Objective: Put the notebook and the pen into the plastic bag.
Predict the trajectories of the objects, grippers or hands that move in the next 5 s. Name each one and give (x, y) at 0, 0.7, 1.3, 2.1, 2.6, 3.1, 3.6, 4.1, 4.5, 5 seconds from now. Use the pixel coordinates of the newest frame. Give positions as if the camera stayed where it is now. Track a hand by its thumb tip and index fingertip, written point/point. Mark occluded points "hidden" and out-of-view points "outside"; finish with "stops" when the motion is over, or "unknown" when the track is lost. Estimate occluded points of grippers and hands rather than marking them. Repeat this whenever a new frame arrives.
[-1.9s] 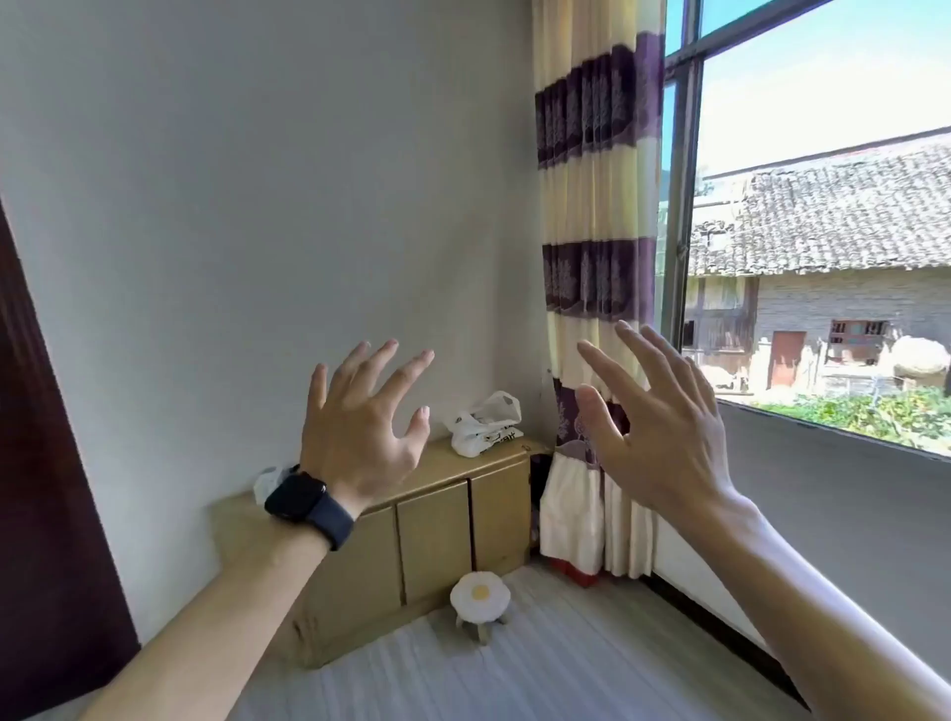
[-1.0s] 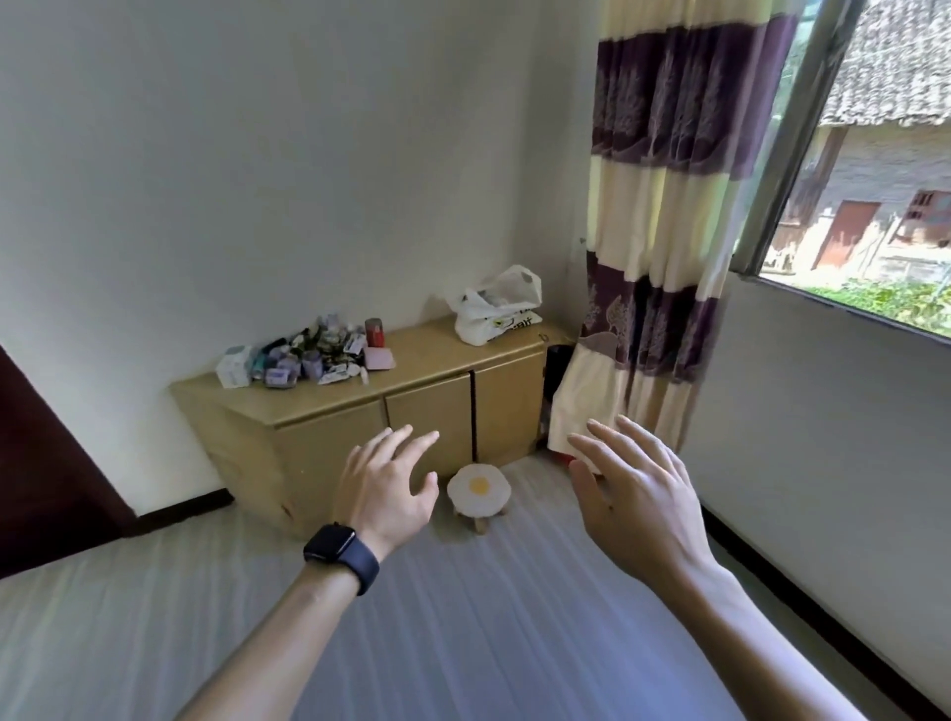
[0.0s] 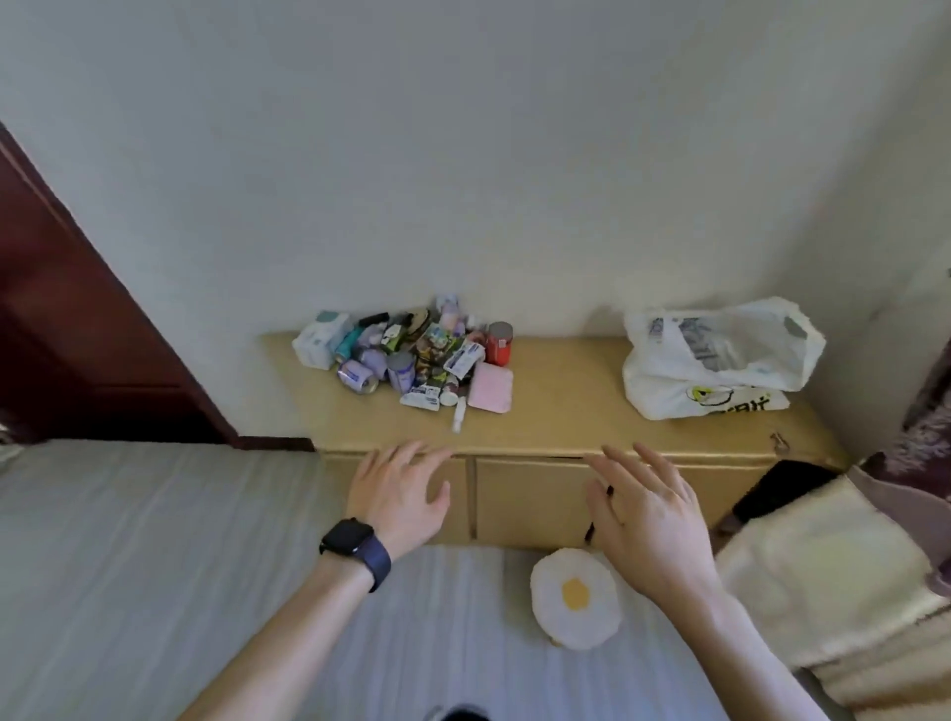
white plastic bag: (716, 361) (716, 361) (716, 361) (716, 361) (710, 360) (686, 399) (686, 383) (659, 401) (661, 400) (691, 393)
pink spiral notebook: (490, 388) (490, 388) (488, 387) (574, 365) (711, 322) (721, 361) (665, 362) stops
white pen: (459, 415) (459, 415) (460, 408) (496, 383) (656, 282) (687, 344) hidden hidden hidden hidden
left hand: (446, 482)/(451, 448) (460, 413)/(455, 408) (464, 409)/(452, 410) (500, 383)/(494, 385) (661, 277)/(657, 283) (693, 348)/(673, 341) (653, 356)/(649, 348) (626, 336)/(616, 334) (633, 358)/(641, 321) (605, 309)/(596, 291)
right hand: (600, 486)/(590, 467) (518, 393)/(519, 393) (481, 387)/(518, 395) (582, 363)/(583, 364) (734, 308)/(723, 319) (742, 342)/(742, 351) (734, 317)/(731, 309) (749, 362)/(733, 346) (734, 366)/(716, 323) (682, 286)/(673, 283)

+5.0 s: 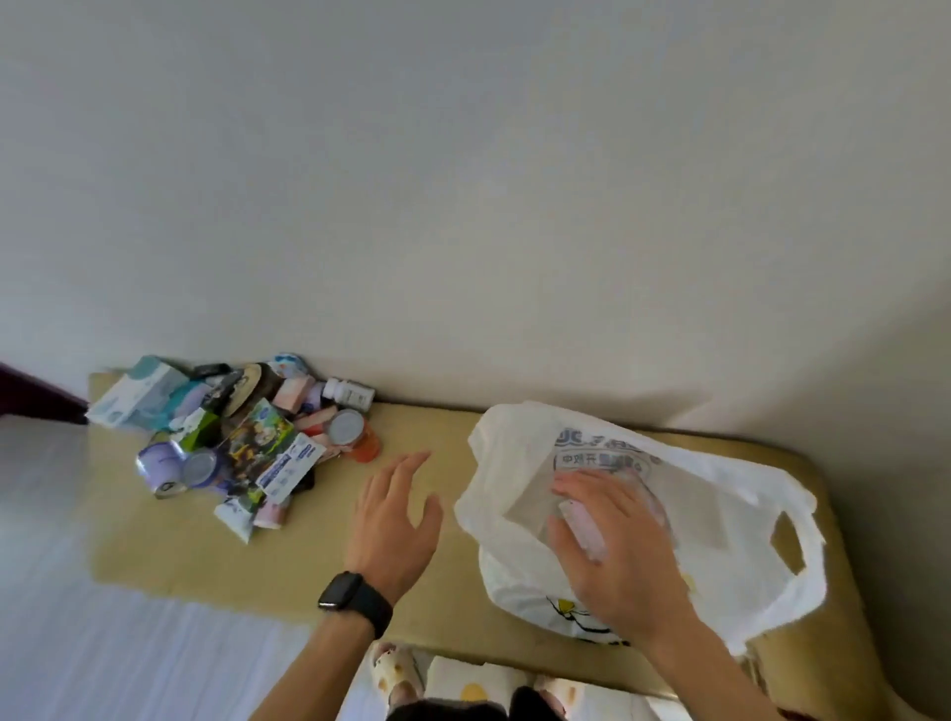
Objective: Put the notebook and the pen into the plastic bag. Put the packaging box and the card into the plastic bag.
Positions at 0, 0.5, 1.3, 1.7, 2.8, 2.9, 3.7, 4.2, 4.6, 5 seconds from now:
white plastic bag: (646, 528) (646, 528) (646, 528) (646, 528) (613, 524) (613, 524) (635, 518) (655, 531) stops
pink patterned pen: (386, 516) (386, 516) (372, 531) (362, 546) hidden hidden hidden hidden hidden hidden
green and white printed packet: (273, 449) (273, 449) (276, 442) (274, 430) (641, 559) (635, 537) (544, 523) stops
green and white printed packet: (239, 508) (239, 508) (239, 508) (239, 508) (239, 508) (239, 508) (239, 508) (239, 508) (252, 490) (276, 497)
left hand: (435, 492)/(429, 450) (288, 600)/(285, 552) (268, 497)/(278, 443) (243, 436)/(262, 416) (518, 515)/(461, 435) (506, 512)/(471, 437) (505, 500)/(480, 456) (257, 584)/(248, 559) (227, 523)/(208, 508) (236, 504)/(232, 504)
right hand: (553, 517)/(549, 487) (352, 546)/(363, 507) (345, 527)/(336, 518) (330, 544)/(321, 532) (657, 564)/(647, 568) (651, 538)/(641, 546) (592, 543)/(582, 523) (322, 560)/(312, 541) (264, 533)/(290, 524) (258, 519)/(261, 514)

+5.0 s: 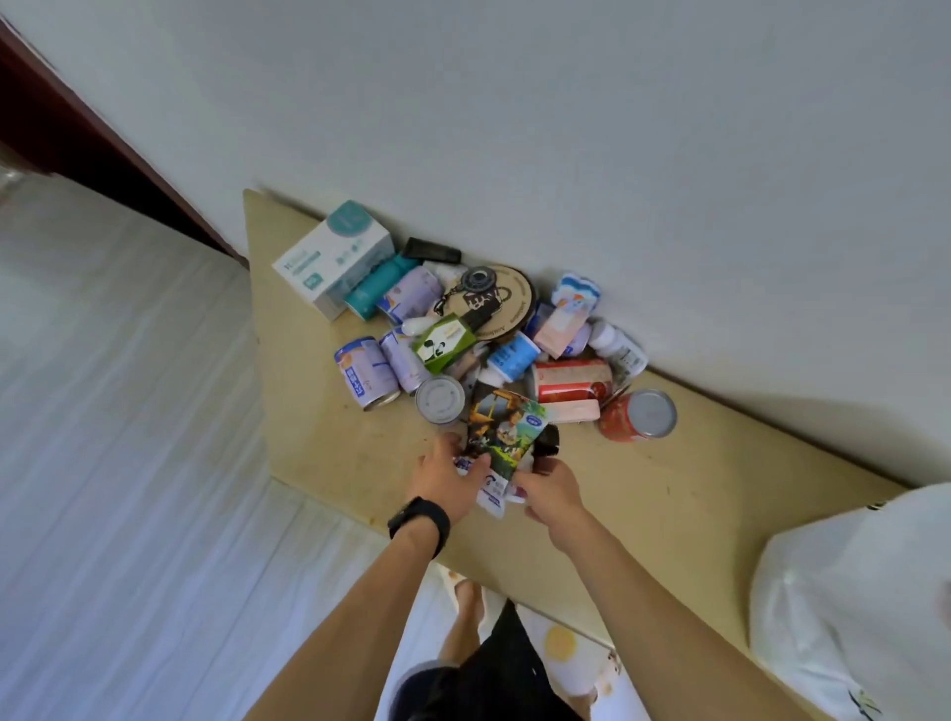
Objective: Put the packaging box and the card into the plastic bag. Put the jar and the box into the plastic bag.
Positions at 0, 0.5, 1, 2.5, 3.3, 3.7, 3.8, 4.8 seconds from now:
white plastic bag: (859, 610) (859, 610) (859, 610) (787, 546) (808, 546) (845, 589) stops
green and white printed packet: (501, 443) (490, 524) (783, 509) (899, 644) stops
small pink and white bottle: (522, 479) (563, 533) outside (950, 700) outside stops
red can with silver lid: (637, 416) (637, 416) (637, 416) (637, 416) (637, 416) (637, 416) (637, 416) (535, 414)
left hand: (486, 455)/(461, 442) (485, 523)/(471, 512) (867, 560)/(857, 546) outside outside (698, 556)/(658, 493) (662, 519)/(621, 453) (550, 408)/(501, 372)
right hand: (514, 484)/(516, 478) (550, 552)/(572, 528) outside outside outside (884, 698)/(873, 620) (786, 631)/(784, 563) (594, 448)/(582, 409)

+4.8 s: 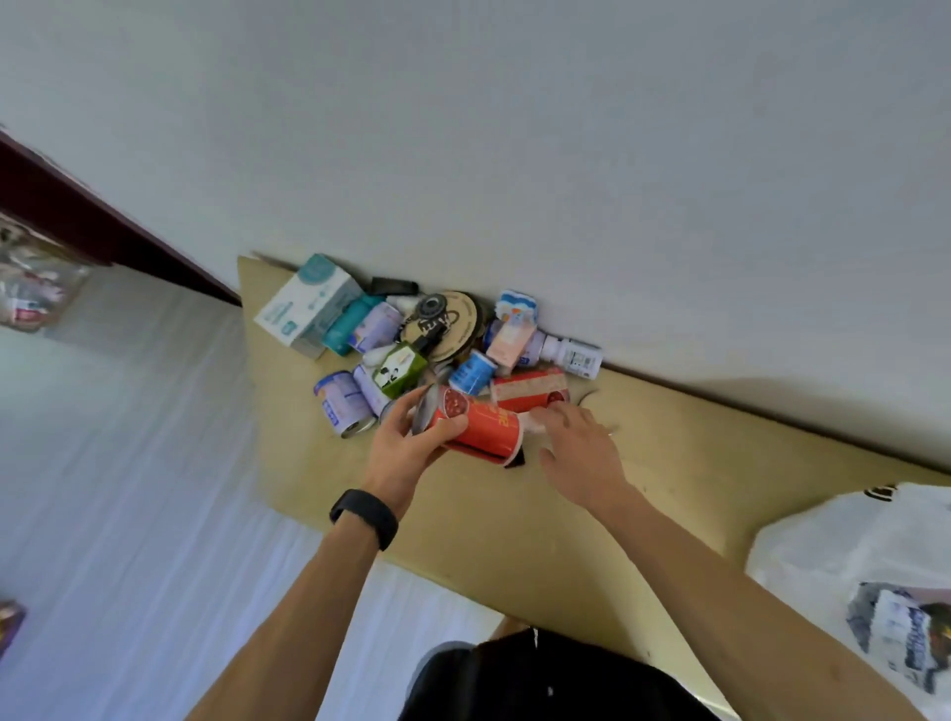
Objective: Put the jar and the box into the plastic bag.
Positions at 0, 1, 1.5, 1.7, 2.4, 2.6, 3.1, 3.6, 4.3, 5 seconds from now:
white plastic bag: (862, 587) (862, 587) (862, 587) (862, 587) (862, 587) (862, 587) (929, 601) outside stops
red can with silver lid: (470, 425) (841, 537) outside (948, 627) (885, 508) (938, 564) (921, 537) stops
pink cartoon case: (535, 422) outside outside outside outside outside outside outside stops
small black jar: (516, 456) (516, 456) (516, 456) (516, 456) (516, 456) (516, 456) (516, 456) (516, 456) (611, 497) (787, 626)
metal nippers: (585, 397) (585, 397) (585, 397) (585, 397) (585, 397) (585, 397) (585, 397) (585, 397) (585, 397) (587, 461)
left hand: (465, 418)/(436, 389) outside/(851, 501) outside outside outside outside (928, 657)/(931, 593) (538, 507)/(502, 460) (623, 517)/(606, 466) (572, 474)/(572, 468)
right hand: (549, 452)/(535, 416) outside outside outside outside outside outside (655, 561)/(655, 514) (612, 473)/(607, 468) (824, 596)/(765, 589)

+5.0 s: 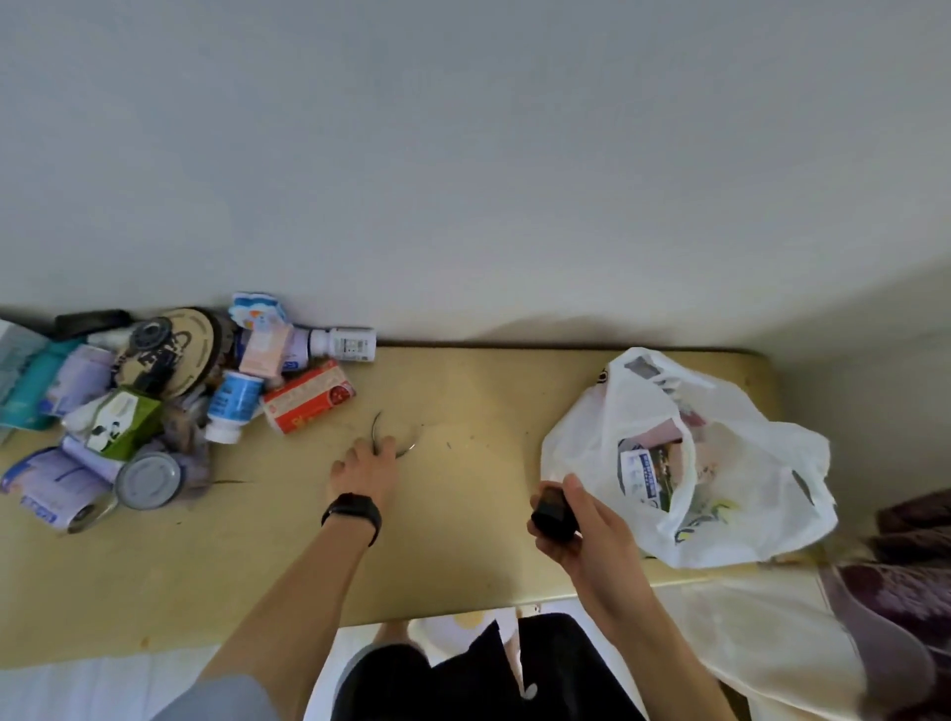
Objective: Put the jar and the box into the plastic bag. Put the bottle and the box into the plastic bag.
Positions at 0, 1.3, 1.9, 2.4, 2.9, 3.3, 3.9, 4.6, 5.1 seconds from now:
white plastic bag: (687, 461) (687, 461) (673, 464) (686, 458) (667, 461) stops
small black jar: (556, 514) (753, 624) (773, 601) (664, 477) hidden hidden hidden hidden hidden
metal nippers: (395, 439) (598, 455) hidden hidden hidden hidden hidden hidden hidden
red carton: (308, 397) (308, 397) (308, 397) (308, 397) (308, 397) (313, 392) (400, 436) (538, 490) (662, 550)
white pill bottle: (343, 343) (343, 343) (343, 343) (343, 343) (343, 343) (343, 343) (343, 343) (366, 374) (483, 407)
left hand: (379, 458)/(381, 452) (621, 465)/(626, 478) (665, 472)/(684, 422) (640, 492)/(651, 451) (420, 505)/(419, 462) (311, 450)/(301, 400) (416, 441)/(400, 444) (351, 369)/(361, 360) (514, 392)/(479, 382)
right hand: (571, 478)/(537, 492) (802, 604)/(758, 613) (818, 587)/(780, 590) (692, 495)/(674, 483) (605, 497)/(591, 470) (446, 504)/(446, 456) (408, 418)/(420, 423) (530, 442)/(516, 450) (700, 554)/(604, 516)

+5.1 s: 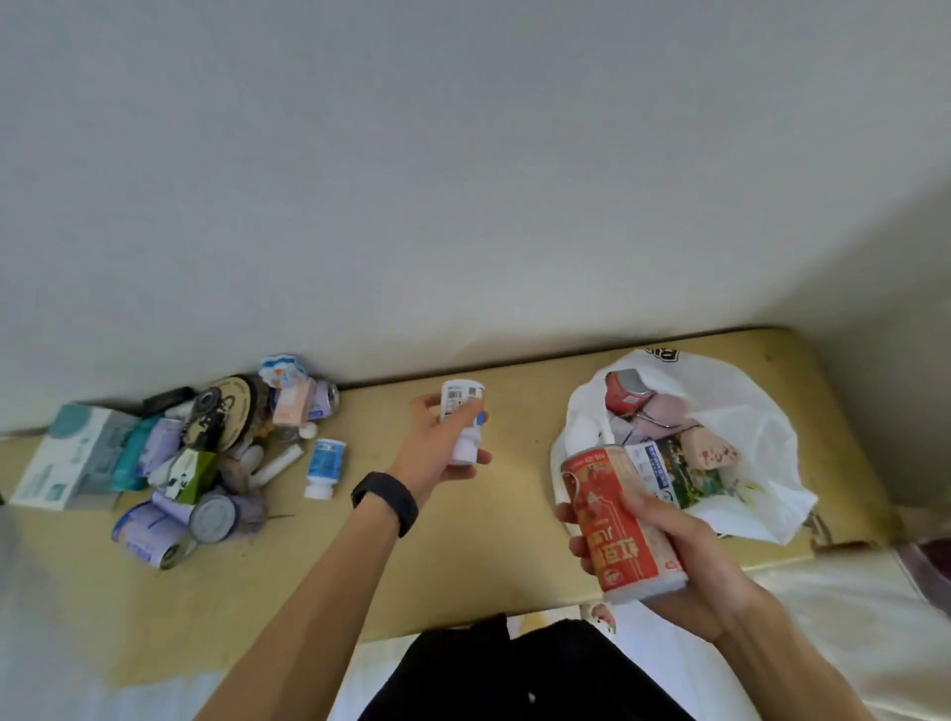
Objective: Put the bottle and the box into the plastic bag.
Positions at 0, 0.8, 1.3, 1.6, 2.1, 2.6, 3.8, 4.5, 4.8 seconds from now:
white plastic bag: (687, 446) (656, 457) (700, 460) (685, 463) stops
red carton: (621, 523) (921, 675) (675, 478) (642, 480) stops
white pill bottle: (462, 419) (645, 489) hidden hidden hidden hidden hidden hidden hidden
blue-labelled white bottle: (324, 467) (324, 467) (324, 467) (324, 467) (324, 467) (324, 467) (420, 432) (469, 499) (541, 487)
small pale pink box: (294, 401) (294, 401) (294, 401) (294, 401) (294, 401) (294, 401) hidden (375, 428) (477, 456)
small blue and white pack: (282, 369) (282, 369) (282, 369) (282, 369) (282, 369) (282, 369) (287, 370) (320, 391) (419, 417)
left hand: (481, 401)/(456, 398) (592, 459)/(608, 403) (609, 492)/(640, 456) (607, 473)/(648, 444) (527, 500)/(509, 454) (342, 534)/(310, 501) (305, 394)/(269, 359) (342, 400)/(328, 390) (438, 428)/(419, 405)
right hand: (618, 513)/(563, 498) outside/(862, 633) (674, 463)/(672, 470) (679, 493)/(673, 472) (685, 491)/(687, 454) (439, 544)/(427, 499) (384, 406)/(396, 410) (429, 466)/(439, 470) (498, 455)/(504, 455)

